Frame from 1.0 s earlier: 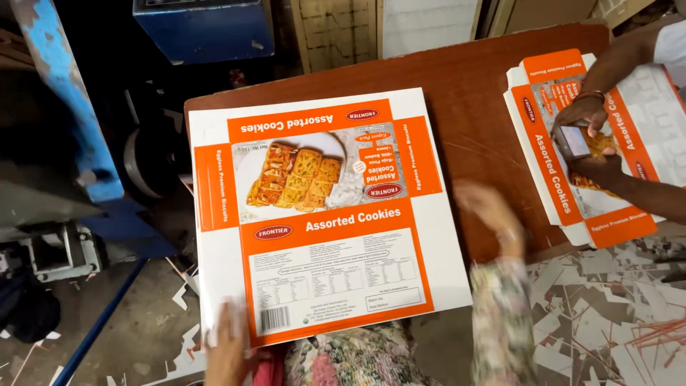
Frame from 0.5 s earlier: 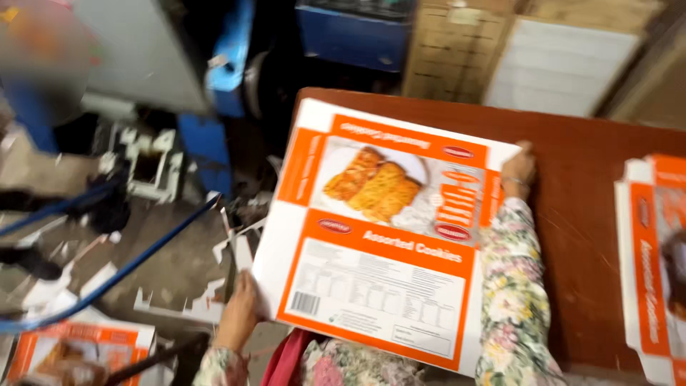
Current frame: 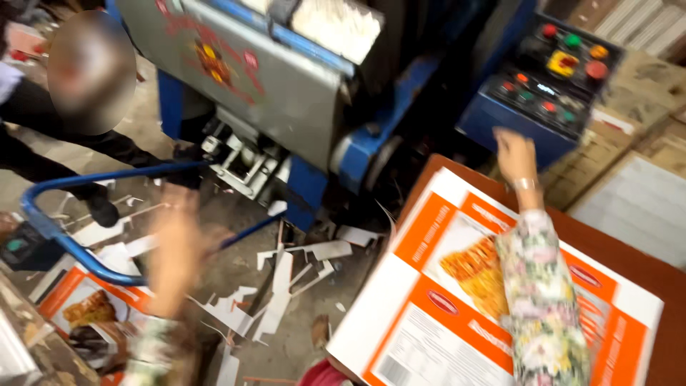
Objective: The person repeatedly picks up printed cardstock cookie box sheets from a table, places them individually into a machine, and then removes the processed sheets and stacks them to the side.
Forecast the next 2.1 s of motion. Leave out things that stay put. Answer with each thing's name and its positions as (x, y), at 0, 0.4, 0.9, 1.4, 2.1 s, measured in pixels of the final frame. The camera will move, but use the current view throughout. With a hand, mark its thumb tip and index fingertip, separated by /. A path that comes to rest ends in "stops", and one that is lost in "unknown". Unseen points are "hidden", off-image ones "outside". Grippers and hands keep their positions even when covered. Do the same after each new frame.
orange and white printed cookie box sheet: hidden (227, 48) (460, 270) (479, 316) (470, 304)
left hand: (223, 233)/(190, 196) (274, 271)/(249, 227) (274, 315)/(290, 297) (342, 363)/(363, 304) (316, 337)/(329, 300)
right hand: (500, 136)/(496, 129) (253, 100)/(240, 88) outside outside (600, 276)/(622, 262)

